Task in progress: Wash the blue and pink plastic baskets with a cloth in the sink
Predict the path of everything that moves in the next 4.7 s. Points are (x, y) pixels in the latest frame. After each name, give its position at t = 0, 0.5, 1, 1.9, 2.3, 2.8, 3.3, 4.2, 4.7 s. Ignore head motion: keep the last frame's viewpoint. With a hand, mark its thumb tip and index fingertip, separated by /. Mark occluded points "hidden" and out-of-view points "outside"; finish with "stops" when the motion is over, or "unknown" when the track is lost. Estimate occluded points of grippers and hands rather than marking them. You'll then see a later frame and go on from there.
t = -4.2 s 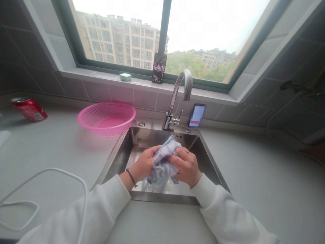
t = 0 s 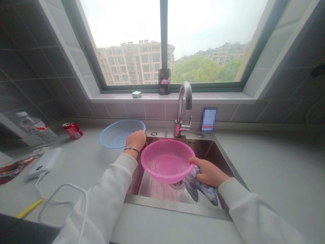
pink plastic basket: (168, 161) (167, 158) (169, 160) (165, 163) (175, 173) (180, 175) (194, 175) (178, 175) (186, 173)
gray and white cloth: (200, 186) (200, 185) (200, 184) (204, 173) (192, 166) (207, 165) (190, 168) (181, 158) (180, 160)
left hand: (143, 134)/(142, 137) (179, 174)/(177, 161) (179, 182)/(182, 180) (173, 174)/(175, 176) (180, 174)/(181, 175) (183, 186)/(180, 182) (186, 193)/(195, 196) (168, 154)/(169, 149) (171, 154)/(172, 150)
right hand: (199, 174)/(188, 164) (199, 174)/(187, 164) (199, 173)/(188, 164) (205, 166)/(196, 150) (197, 168)/(193, 161) (210, 155)/(211, 151) (194, 167)/(193, 159) (185, 174)/(178, 151) (177, 172)/(179, 156)

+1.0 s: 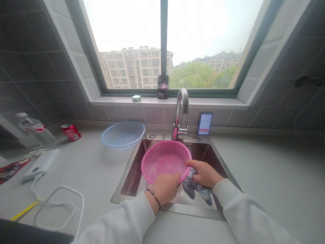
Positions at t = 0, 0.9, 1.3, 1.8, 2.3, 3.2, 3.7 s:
pink plastic basket: (166, 161) (163, 164) (172, 174) (177, 176) (190, 175) (174, 176) (182, 173)
gray and white cloth: (196, 186) (200, 175) (189, 168) (202, 167) (187, 170) (178, 160) (177, 162)
left hand: (176, 184)/(179, 182) (171, 176)/(172, 178) (177, 176)/(178, 177) (180, 187)/(177, 184) (182, 194)/(191, 198) (165, 156)/(166, 152) (168, 156)/(170, 153)
right hand: (195, 175)/(185, 166) (201, 168)/(193, 152) (193, 170)/(189, 163) (205, 158)/(206, 154) (190, 169)/(190, 162) (182, 175)/(175, 153) (174, 174)/(176, 158)

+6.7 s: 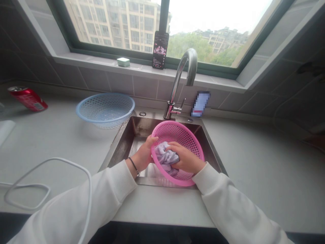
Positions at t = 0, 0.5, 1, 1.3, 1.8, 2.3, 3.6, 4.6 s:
pink plastic basket: hidden hidden hidden (184, 153) (180, 151) (179, 148) (181, 149) (184, 142)
gray and white cloth: (167, 157) (167, 158) (175, 142) (172, 138) (190, 135) (182, 146) (178, 153) (180, 159)
right hand: (172, 166)/(161, 152) (173, 177)/(161, 151) (175, 143)/(178, 132) (170, 142)/(172, 132) (185, 131)/(182, 130) (176, 140)/(173, 135) (172, 142)/(170, 139) (178, 139)/(173, 135)

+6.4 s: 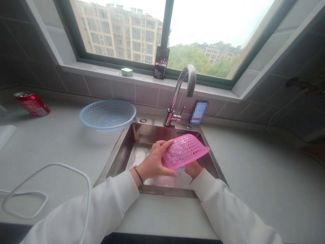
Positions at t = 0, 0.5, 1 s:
gray and white cloth: (179, 166) (181, 163) (183, 159)

